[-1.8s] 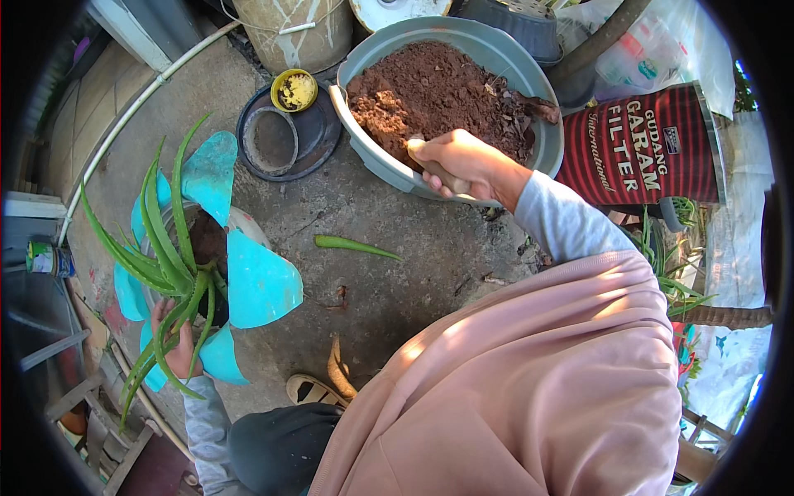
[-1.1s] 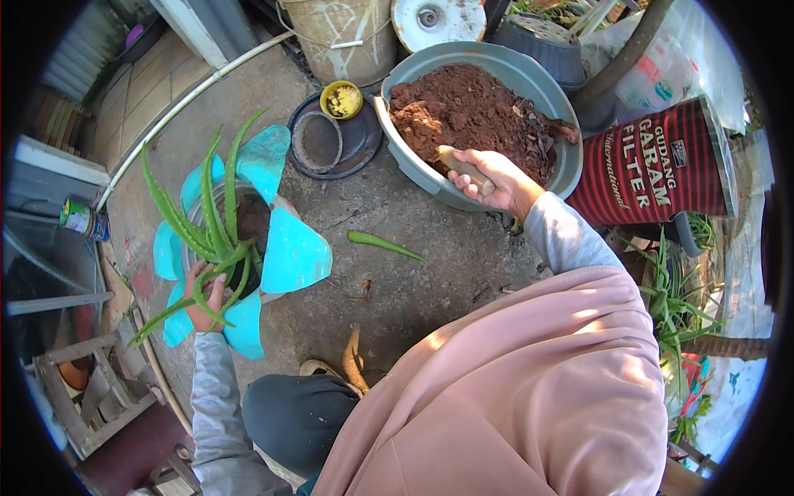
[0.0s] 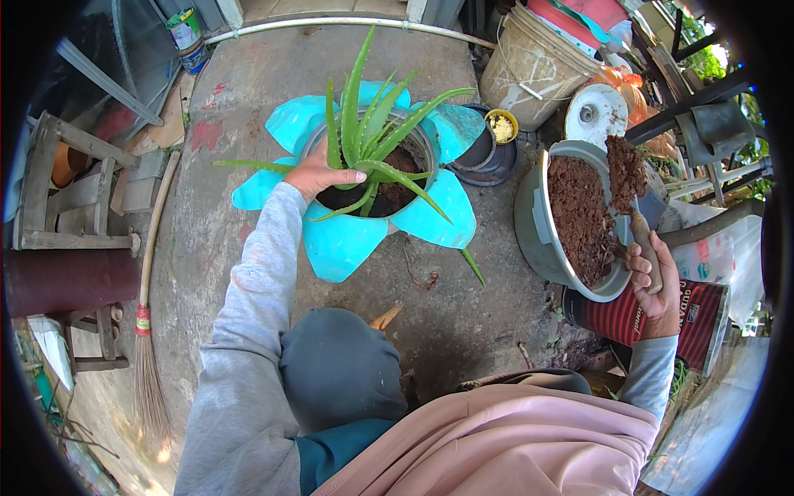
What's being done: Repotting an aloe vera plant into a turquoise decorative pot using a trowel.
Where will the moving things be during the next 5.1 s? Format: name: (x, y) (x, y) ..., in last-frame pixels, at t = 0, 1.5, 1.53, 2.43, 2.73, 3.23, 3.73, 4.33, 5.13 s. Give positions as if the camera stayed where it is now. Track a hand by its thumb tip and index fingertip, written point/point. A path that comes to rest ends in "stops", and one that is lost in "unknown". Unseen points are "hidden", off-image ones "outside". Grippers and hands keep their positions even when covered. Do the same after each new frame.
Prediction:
wooden-handled trowel: (634, 208) (423, 43) (423, 45) (369, 131) (343, 140) (334, 138) (319, 131) (379, 90) (635, 247)
aloe vera plant: (361, 161) (383, 168) (382, 170) (405, 178) (406, 182) (402, 180) (404, 180) (411, 159) (353, 176)
left hand: (367, 178)/(346, 128) (371, 144)/(352, 148) (372, 142)/(357, 146) (445, 179)/(388, 147) (448, 177)/(404, 152) (447, 184)/(400, 146) (440, 191)/(403, 147) (426, 174)/(374, 144) (228, 215)/(234, 220)
right hand: (656, 231)/(638, 229) (482, 42)/(450, 64) (483, 44)/(451, 64) (381, 120)/(395, 132) (360, 154)/(371, 148) (358, 135)/(362, 133) (336, 130)/(343, 131) (447, 95)/(411, 74) (643, 277)/(634, 268)

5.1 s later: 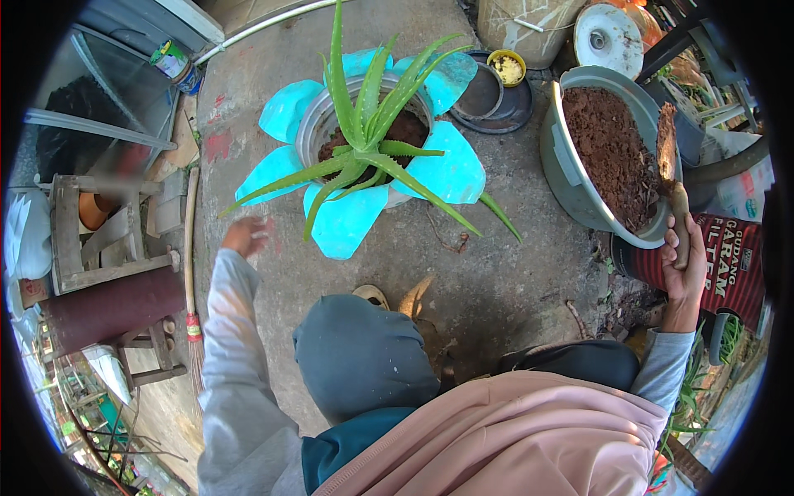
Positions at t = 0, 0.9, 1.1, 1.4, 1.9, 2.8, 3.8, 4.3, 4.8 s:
wooden-handled trowel: (674, 180) (663, 189) (657, 185) (635, 158) (618, 138) (591, 170) (595, 170) (615, 162) (558, 97)
turquoise flower-shaped pot: (365, 146) (348, 138) (335, 121) (309, 130) (295, 149) (298, 154) (316, 151) stops
aloe vera plant: (362, 151) (341, 139) (337, 109) (309, 115) (277, 133) (289, 140) (301, 138) (301, 147) (304, 149)
left hand: (246, 216)/(254, 220) (278, 120)/(268, 109) (268, 144)/(258, 144) (265, 169)/(256, 173) (266, 198)/(272, 202) (268, 204)/(272, 209) (276, 150)/(284, 128) (270, 173)/(280, 144) (270, 173)/(275, 145)
right hand: (687, 216)/(677, 205) (669, 222)/(662, 211) (659, 210)/(652, 202) (636, 183)/(640, 173) (610, 158)/(617, 149) (598, 186)/(594, 190) (611, 178)/(603, 182) (632, 177)/(621, 172) (606, 122)/(582, 120)

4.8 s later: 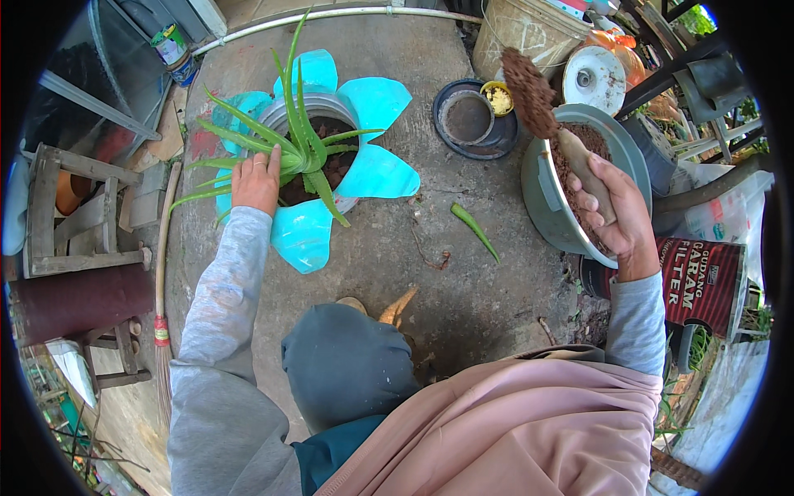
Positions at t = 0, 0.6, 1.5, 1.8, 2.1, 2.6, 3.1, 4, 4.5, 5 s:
wooden-handled trowel: (556, 131) (345, 119) (438, 85) (610, 163) (621, 201) (593, 203) (588, 225) (570, 197) (583, 193) (591, 153)
aloe vera plant: (300, 154) (301, 157) (299, 157) (292, 156) (289, 155) (281, 156) (287, 156) (285, 156) (294, 152) (301, 153)
left hand: (265, 174)/(275, 146) (269, 172)/(275, 146) (260, 174)/(269, 147) (251, 176)/(261, 147) (246, 175)/(256, 146) (241, 179)/(248, 150) (242, 180)/(251, 151) (241, 177)/(251, 149) (254, 173)/(264, 143) (263, 175)/(270, 146)
right hand: (595, 156)/(574, 152) (377, 133)/(357, 114) (481, 114)/(470, 99) (615, 190)/(609, 184) (619, 220)/(628, 211) (596, 226)/(601, 217) (592, 243)/(593, 247) (576, 208)/(572, 215) (592, 205)/(584, 206) (607, 169)/(595, 166)

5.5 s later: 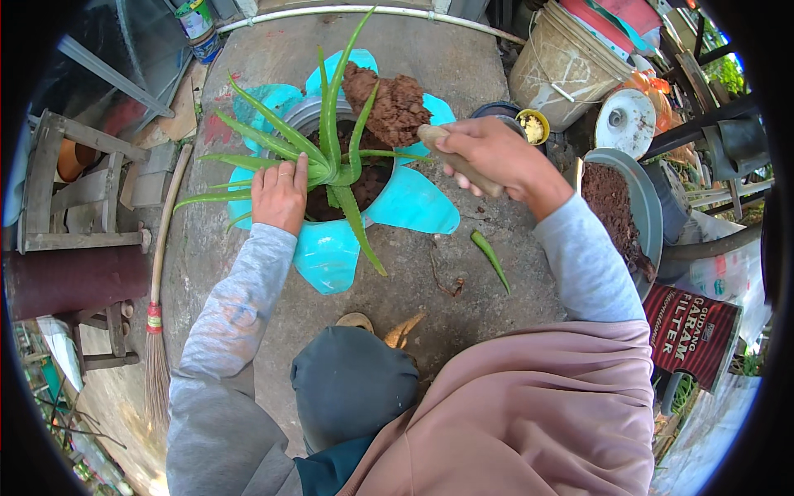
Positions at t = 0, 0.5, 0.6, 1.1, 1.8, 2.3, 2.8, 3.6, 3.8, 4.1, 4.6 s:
wooden-handled trowel: (422, 131) (375, 125) (369, 117) (364, 135) (376, 130) (596, 136) (623, 216) (589, 242) (593, 249) (587, 240) (599, 229)
aloe vera plant: (325, 166) (321, 171) (323, 167) (323, 168) (325, 170) (341, 162) stops
left hand: (294, 182)/(301, 156) (292, 184)/(299, 157) (292, 183)/(298, 157) (292, 183)/(297, 158) (289, 183)/(296, 157) (281, 185)/(301, 157) (424, 212)/(471, 176) (559, 240)/(554, 194) (563, 243)/(556, 198) (566, 245)/(556, 200) (488, 309)/(508, 274)
right hand: (441, 144)/(437, 146) (401, 144)/(385, 122) (395, 139)/(385, 119) (388, 146)/(389, 147) (396, 150)/(398, 148) (606, 173)/(592, 164) (616, 231)/(617, 230) (593, 273)/(591, 256) (592, 278)/(590, 270) (585, 254)/(584, 259) (604, 240)/(599, 241)

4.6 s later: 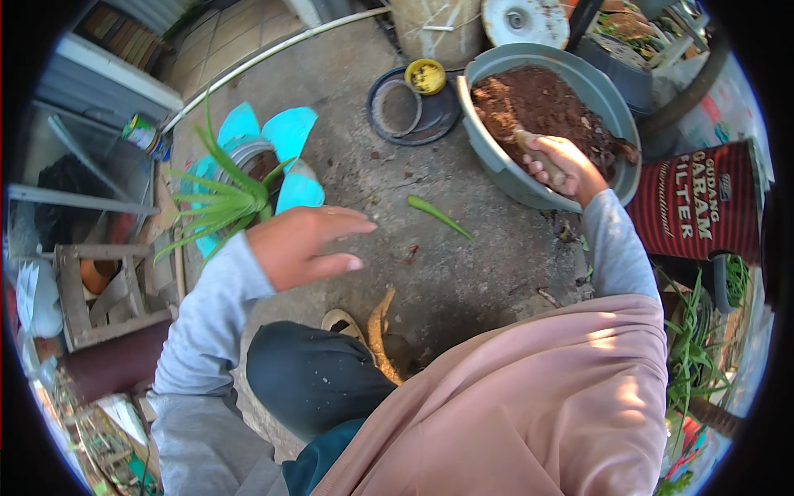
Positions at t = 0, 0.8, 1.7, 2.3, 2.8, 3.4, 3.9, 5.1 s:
wooden-handled trowel: (517, 133) (559, 137) (555, 136) (474, 146) (262, 208) (227, 204) (212, 202) (214, 200)
left hand: (349, 264)/(366, 225) (281, 241)/(254, 210) (272, 215)/(264, 201) (247, 192)/(240, 186) (243, 185)/(239, 184) (234, 179)/(231, 177) (242, 172)/(236, 176) (245, 169)/(239, 169)
right hand: (528, 141)/(527, 145) (578, 141)/(568, 140) (578, 139)/(566, 140) (503, 156)/(490, 148) (264, 195)/(284, 205) (218, 199)/(227, 182) (202, 206)/(207, 181) (203, 199)/(208, 173)

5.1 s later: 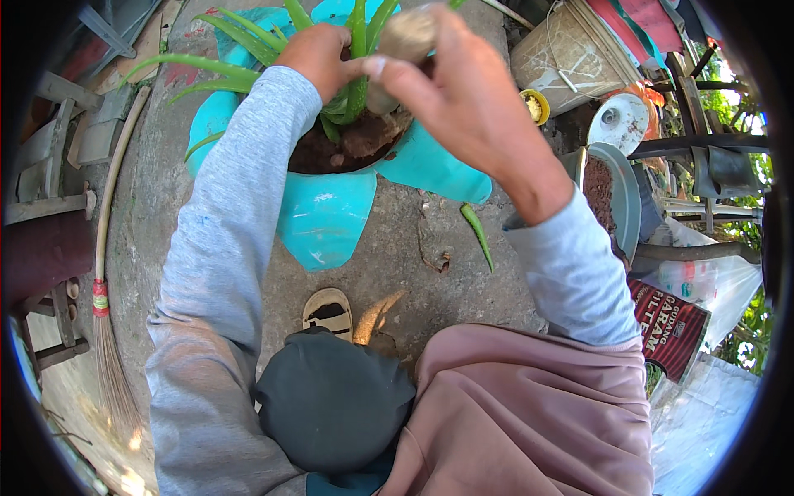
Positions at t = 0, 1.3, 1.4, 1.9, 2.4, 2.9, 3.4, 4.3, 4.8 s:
wooden-handled trowel: (387, 89) (609, 254) (603, 257) (598, 247) (602, 207) (584, 221) (596, 202) (586, 224) (593, 231)
aloe vera plant: (347, 87) (331, 88) stops
left hand: (367, 66)/(346, 57) (399, 195)/(414, 150) (479, 206)/(493, 162) (567, 206)/(541, 165) (561, 202)/(552, 170) (561, 208)/(555, 173) (564, 204)/(555, 171) stops
right hand: (375, 71)/(407, 41) (618, 277)/(624, 266) (607, 275)/(610, 269) (592, 267)/(595, 266) (594, 216)/(594, 218) (578, 247)/(579, 243) (589, 224)/(591, 227) (581, 246)/(582, 250) (588, 252)/(593, 247)

